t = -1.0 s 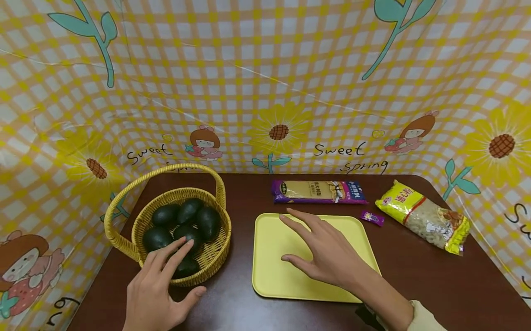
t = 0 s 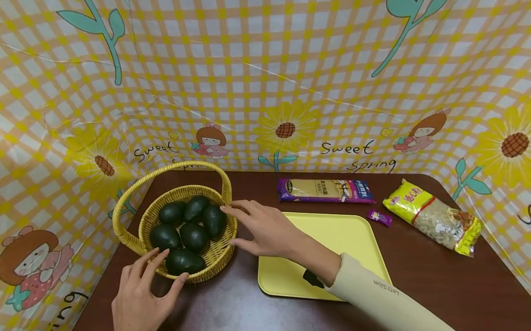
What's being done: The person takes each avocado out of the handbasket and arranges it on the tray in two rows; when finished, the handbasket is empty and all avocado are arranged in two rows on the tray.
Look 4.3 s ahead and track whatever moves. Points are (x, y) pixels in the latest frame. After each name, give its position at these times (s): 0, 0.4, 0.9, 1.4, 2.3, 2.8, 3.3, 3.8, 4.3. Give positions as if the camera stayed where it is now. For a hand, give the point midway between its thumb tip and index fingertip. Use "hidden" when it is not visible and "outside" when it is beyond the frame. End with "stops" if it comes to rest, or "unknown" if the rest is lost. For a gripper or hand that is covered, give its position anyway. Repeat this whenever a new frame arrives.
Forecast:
right hand: (241, 225) (228, 223) (222, 217) (220, 217) (220, 222) (222, 223) stops

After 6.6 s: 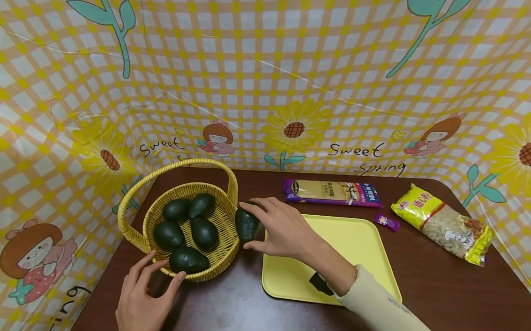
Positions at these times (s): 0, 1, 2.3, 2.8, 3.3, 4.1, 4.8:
dark green avocado: (247, 224) (263, 237) (275, 263) stops
right hand: (257, 224) (272, 238) (283, 263) (284, 267) (284, 267) (284, 266) (280, 259)

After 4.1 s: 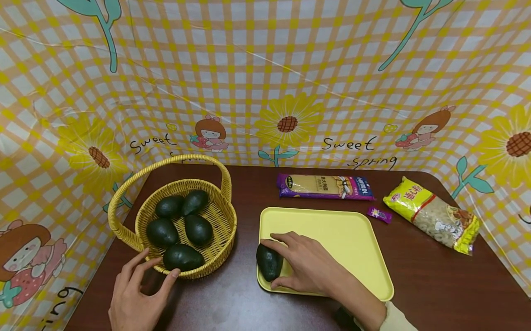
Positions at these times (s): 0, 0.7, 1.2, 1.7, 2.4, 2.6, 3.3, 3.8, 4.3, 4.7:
right hand: (279, 261) (275, 253) (270, 248) (261, 243) (250, 239) (249, 237) (238, 233) (230, 232) (224, 233) (221, 231)

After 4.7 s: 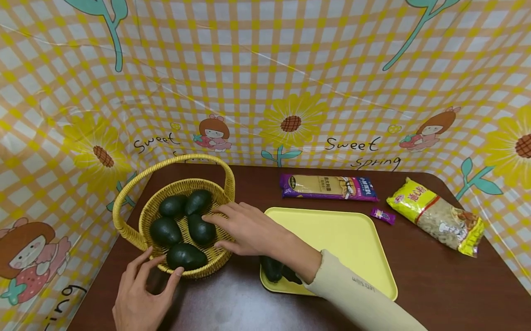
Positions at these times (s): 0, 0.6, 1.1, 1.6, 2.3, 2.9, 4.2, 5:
right hand: (224, 231) (219, 230) (215, 229) (212, 229) (211, 229) (210, 229) (214, 234) (212, 229)

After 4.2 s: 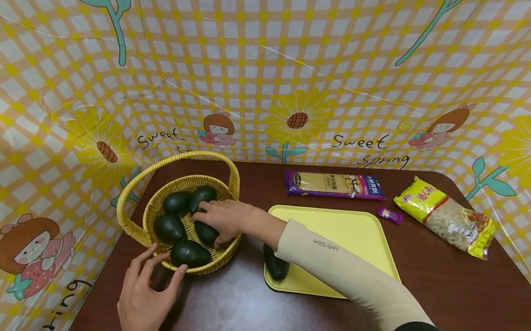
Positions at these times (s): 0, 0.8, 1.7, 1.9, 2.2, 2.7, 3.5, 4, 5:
dark green avocado: (207, 229) (207, 226) (214, 225) (214, 225) (217, 224) (224, 223) (238, 222) (248, 223) (266, 228)
right hand: (218, 232) (216, 227) (223, 224) (224, 224) (226, 224) (233, 224) (245, 222) (257, 223) (274, 228)

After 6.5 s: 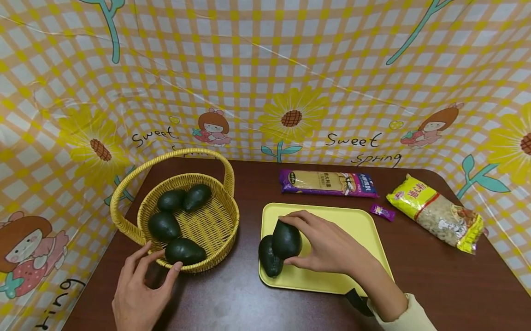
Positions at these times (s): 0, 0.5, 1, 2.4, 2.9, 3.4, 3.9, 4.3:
dark green avocado: (286, 239) (293, 246) (297, 253) (299, 262) stops
right hand: (296, 239) (302, 246) (306, 252) (307, 260) (310, 261) (311, 261) (309, 256) (308, 253)

